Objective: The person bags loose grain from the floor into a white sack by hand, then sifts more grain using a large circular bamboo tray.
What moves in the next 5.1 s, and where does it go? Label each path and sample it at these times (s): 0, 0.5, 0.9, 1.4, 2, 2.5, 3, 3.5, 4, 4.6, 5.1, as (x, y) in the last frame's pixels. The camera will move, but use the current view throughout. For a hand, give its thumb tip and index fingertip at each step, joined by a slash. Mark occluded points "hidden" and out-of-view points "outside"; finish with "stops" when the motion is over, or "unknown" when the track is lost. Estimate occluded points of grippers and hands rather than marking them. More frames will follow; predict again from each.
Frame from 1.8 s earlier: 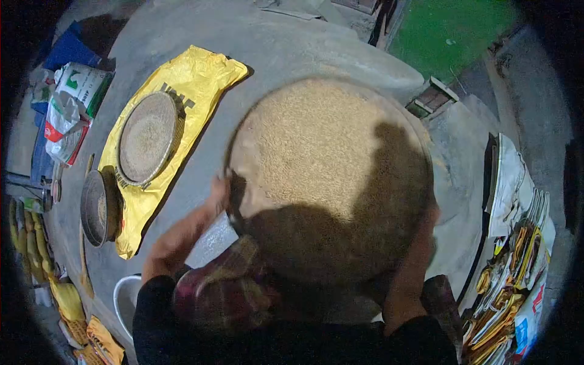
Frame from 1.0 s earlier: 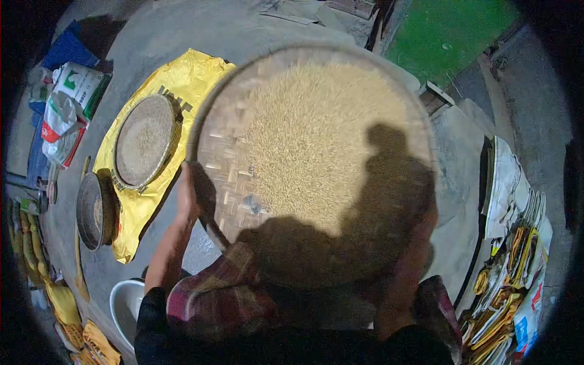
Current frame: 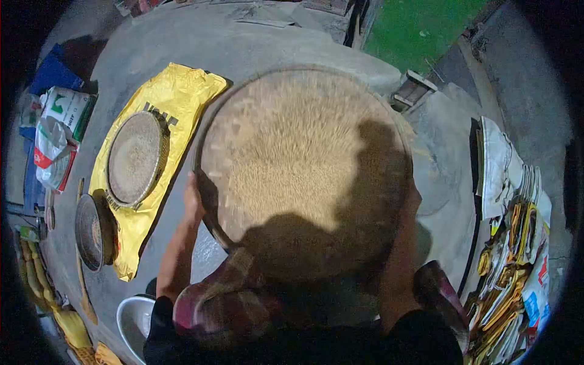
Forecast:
large round bamboo tray of grain: (304, 173) (303, 188) (301, 197) (304, 149) (306, 176) (310, 198) (313, 171) (315, 148) (309, 183) (310, 195) (310, 193)
left hand: (190, 172)/(204, 177) (193, 190)/(207, 192) (197, 196)/(211, 199) (171, 179)/(186, 186) (180, 185)/(198, 187) (201, 185)/(214, 192) (196, 158)/(207, 167) (176, 178)/(192, 184) (196, 165)/(209, 173) (218, 206)/(221, 210) (200, 222)/(195, 215)
right hand: (413, 180)/(402, 183) (408, 190)/(404, 190) (407, 194)/(403, 194) (432, 180)/(417, 172) (426, 192)/(414, 190) (413, 204)/(408, 209) (423, 180)/(414, 181) (439, 186)/(425, 180) (415, 183)/(407, 185) (400, 184)/(405, 188) (305, 190)/(313, 166)

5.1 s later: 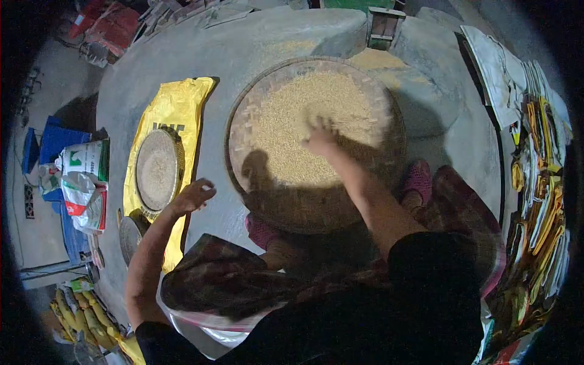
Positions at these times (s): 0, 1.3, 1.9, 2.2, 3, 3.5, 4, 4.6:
left hand: (215, 192)/(212, 189) (275, 186)/(261, 176) (276, 188)/(264, 177) stops
right hand: (305, 141)/(306, 118) (385, 104)/(384, 104) (368, 109)/(369, 106) (366, 110)/(365, 108) (411, 95)/(408, 94) (354, 154)/(355, 150) (366, 150)/(365, 150) (325, 159)/(326, 143)

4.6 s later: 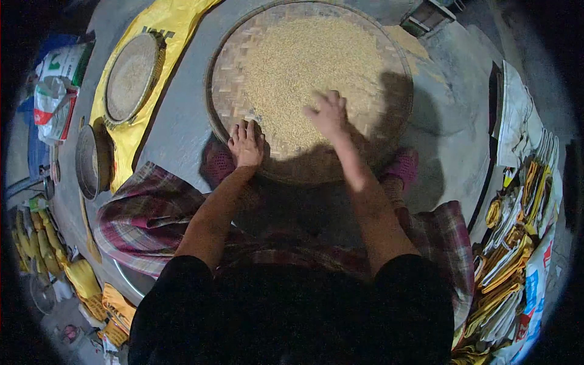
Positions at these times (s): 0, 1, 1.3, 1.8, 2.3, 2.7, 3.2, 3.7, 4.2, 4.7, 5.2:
large round bamboo tray of grain: (308, 91) (308, 91) (308, 91) (308, 91) (308, 91) (309, 90) (310, 91) (310, 107) (322, 76) (315, 118) (310, 117)
right hand: (317, 106)/(324, 91) (336, 81)/(335, 80) (303, 83)/(303, 76) (336, 79)/(336, 81) (454, 120)/(449, 122) (414, 120)/(417, 122) (409, 103)/(407, 99) (423, 114)/(422, 112) (448, 104)/(435, 100) (426, 128)/(420, 132) (418, 129)/(418, 140)

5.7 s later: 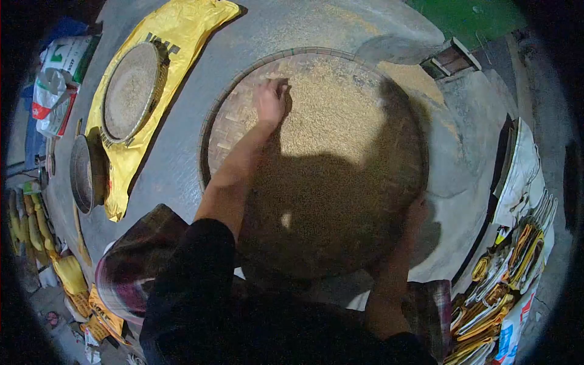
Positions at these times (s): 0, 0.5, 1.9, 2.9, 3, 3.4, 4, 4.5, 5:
left hand: (286, 86)/(284, 81) (286, 79)/(280, 77) (286, 79)/(280, 78) (282, 83)/(279, 75) (284, 82)/(279, 73) (324, 107)/(324, 103) (330, 131)/(309, 113) (345, 183)/(344, 169) (287, 163)/(271, 145)
right hand: (422, 191)/(418, 198) (424, 188)/(421, 195) (420, 190)/(422, 194) (422, 189)/(416, 199) (422, 188)/(416, 198) (420, 187)/(418, 196) (413, 189)/(418, 195) (409, 188)/(419, 192) (409, 185)/(413, 193)

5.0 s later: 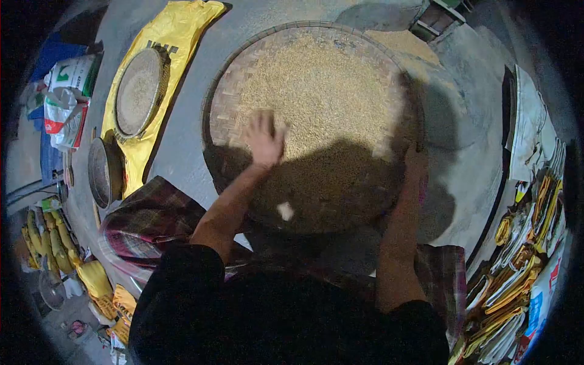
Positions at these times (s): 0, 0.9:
left hand: (282, 126)/(265, 111) (268, 85)/(260, 92)

